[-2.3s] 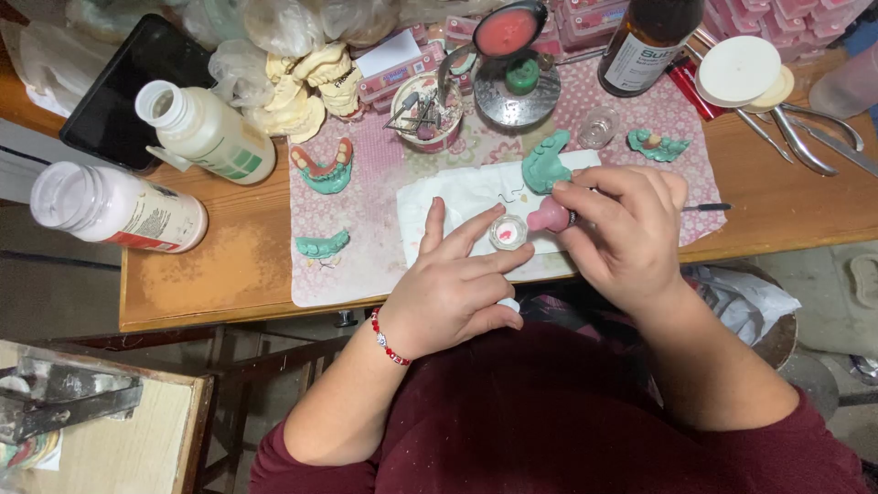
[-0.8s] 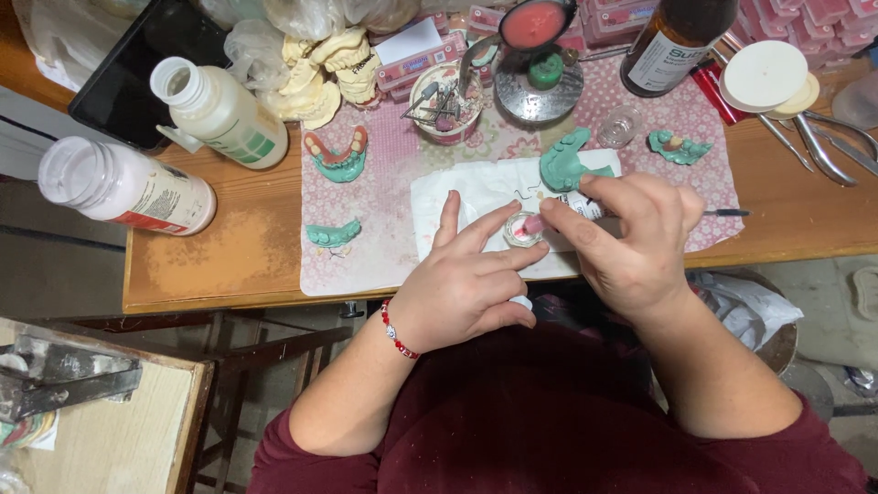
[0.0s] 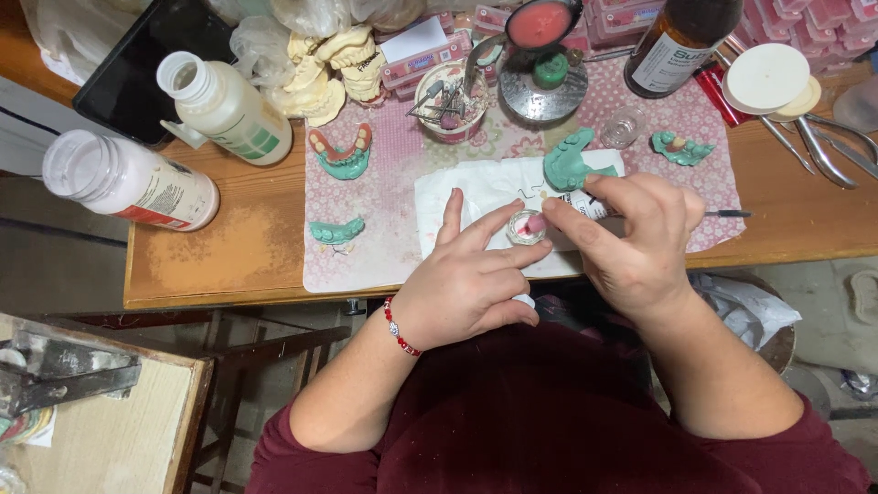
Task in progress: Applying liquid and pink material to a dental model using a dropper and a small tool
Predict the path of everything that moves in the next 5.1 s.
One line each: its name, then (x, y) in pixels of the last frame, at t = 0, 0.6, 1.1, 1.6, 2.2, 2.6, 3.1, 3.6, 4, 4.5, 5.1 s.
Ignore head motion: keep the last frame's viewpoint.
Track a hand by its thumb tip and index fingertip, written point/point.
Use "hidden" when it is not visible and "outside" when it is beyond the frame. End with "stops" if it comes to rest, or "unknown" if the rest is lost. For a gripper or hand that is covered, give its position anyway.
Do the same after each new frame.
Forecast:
small pink bottle: (576, 207) (575, 208) (575, 209) (594, 218) (518, 293) (494, 305) (447, 317) (323, 275) (257, 198) (257, 184) (257, 184)
small white bottle cap: (524, 302) (524, 302) (524, 302) (512, 306) (472, 310) (437, 313) (361, 294) (286, 276) (257, 224) (230, 173) (230, 173)
thin metal spatula: (715, 213) (715, 213) (715, 213) (715, 213) (715, 213) (715, 213) (715, 213) (715, 213) (715, 213) (660, 215) (654, 211)
left hand: (539, 320)/(511, 297) (538, 320)/(511, 297) (538, 320)/(511, 297) (525, 323)/(506, 306) (479, 275)/(471, 297) (449, 317)/(463, 306) (418, 300)/(406, 320) (309, 274)/(300, 257) (237, 190)/(238, 168) (540, 257)/(521, 205) (545, 241)/(528, 210)
right hand: (554, 215)/(550, 202) (555, 217)/(547, 205) (552, 220)/(549, 206) (570, 234)/(599, 188) (517, 313)/(509, 314) (480, 323)/(497, 287) (448, 332)/(458, 328) (476, 317)/(439, 306) (558, 295)/(554, 287) (682, 210)/(709, 204) (672, 211)/(685, 212)

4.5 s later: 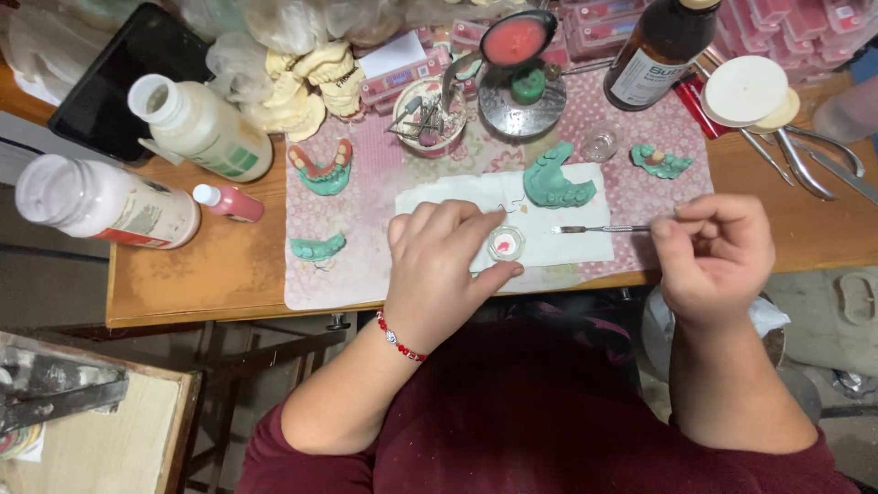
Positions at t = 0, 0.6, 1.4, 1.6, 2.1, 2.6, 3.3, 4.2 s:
glass dropper with cream cap: (701, 3) (701, 3) outside outside outside (706, 123) (595, 197) (597, 204)
left hand: (520, 269)/(500, 218) (525, 253)/(507, 223) (526, 262)/(511, 214) (525, 261)/(510, 214) (522, 263)/(509, 218) (522, 255)/(504, 216) (515, 249)/(506, 212) (520, 258)/(503, 218)
right hand: (662, 220)/(689, 214) (652, 221)/(665, 222) outside outside outside (754, 103)/(728, 100) (618, 190)/(616, 179) (620, 201)/(616, 187)

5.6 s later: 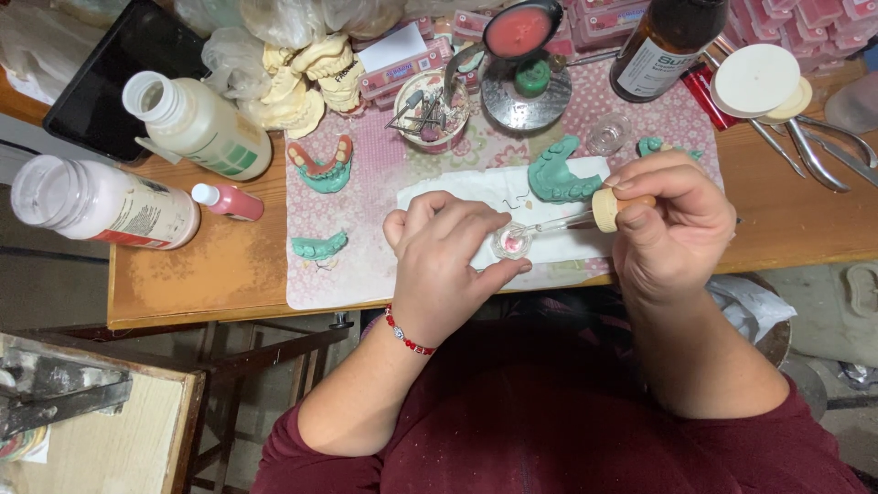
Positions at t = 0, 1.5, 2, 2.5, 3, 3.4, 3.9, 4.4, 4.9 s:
left hand: (533, 263)/(505, 224) (523, 263)/(512, 217) (531, 266)/(501, 228) (530, 269)/(500, 231) (519, 254)/(512, 217) (523, 258)/(509, 222) (540, 275)/(496, 221) (513, 249)/(502, 223) (486, 258)/(509, 223)
right hand: (627, 206)/(624, 192) (630, 217)/(626, 196) (622, 224)/(617, 204) (622, 225)/(618, 207) (629, 223)/(625, 201) (635, 222)/(629, 200) (639, 220)/(633, 202) stops

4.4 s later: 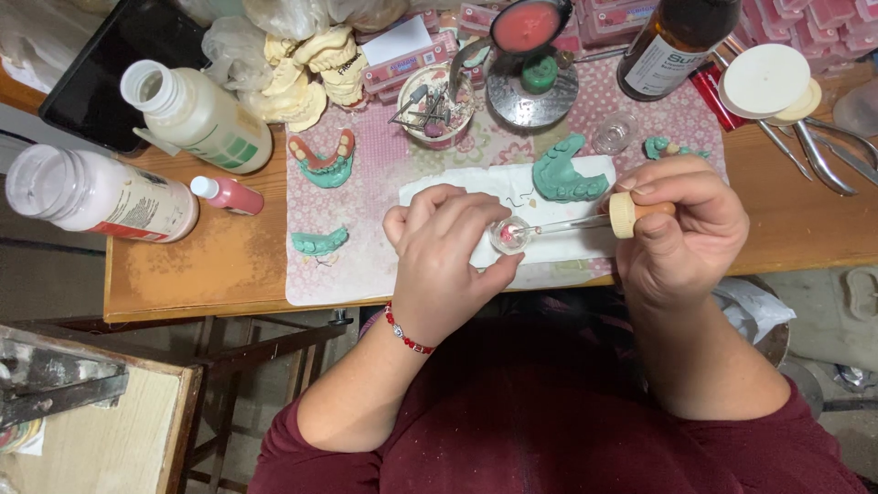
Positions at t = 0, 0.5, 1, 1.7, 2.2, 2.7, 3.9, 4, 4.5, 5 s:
left hand: (516, 247)/(505, 220) (488, 255)/(513, 220) (493, 253)/(515, 217) (499, 254)/(511, 218) (499, 254)/(510, 219) (498, 255)/(511, 218) (498, 255)/(511, 219) (497, 254)/(510, 218) (497, 254)/(510, 217) (502, 248)/(507, 214)

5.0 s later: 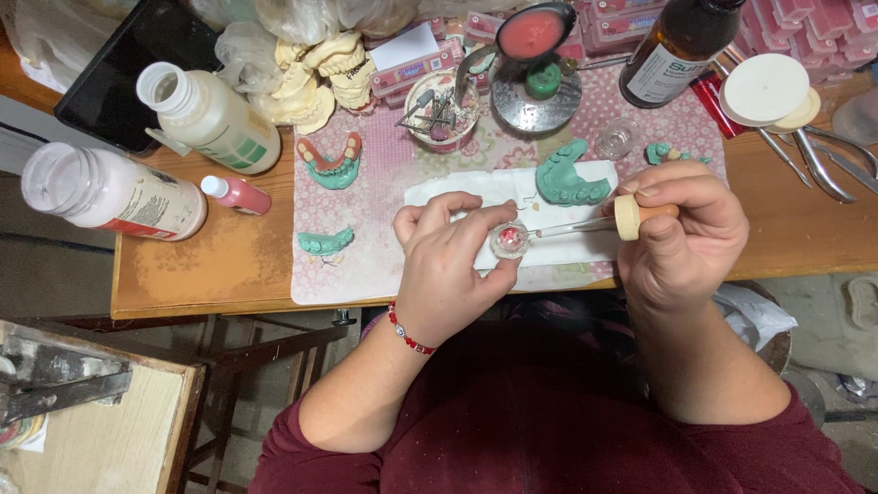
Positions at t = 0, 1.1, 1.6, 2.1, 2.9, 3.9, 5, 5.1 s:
glass dropper with cream cap: (627, 217) (639, 210) (684, 103) outside outside outside hidden hidden
thin metal spatula: (595, 229) (595, 229) (595, 229) (595, 229) hidden (616, 266) (587, 288) (597, 281)
left hand: (505, 250)/(511, 217) (510, 252)/(510, 221) (511, 258)/(514, 216) (511, 250)/(511, 213) (514, 245)/(510, 211) (517, 247)/(518, 209) (523, 249)/(522, 217) (524, 251)/(524, 217)
right hand: (657, 222)/(646, 200) (676, 218)/(661, 195) unknown

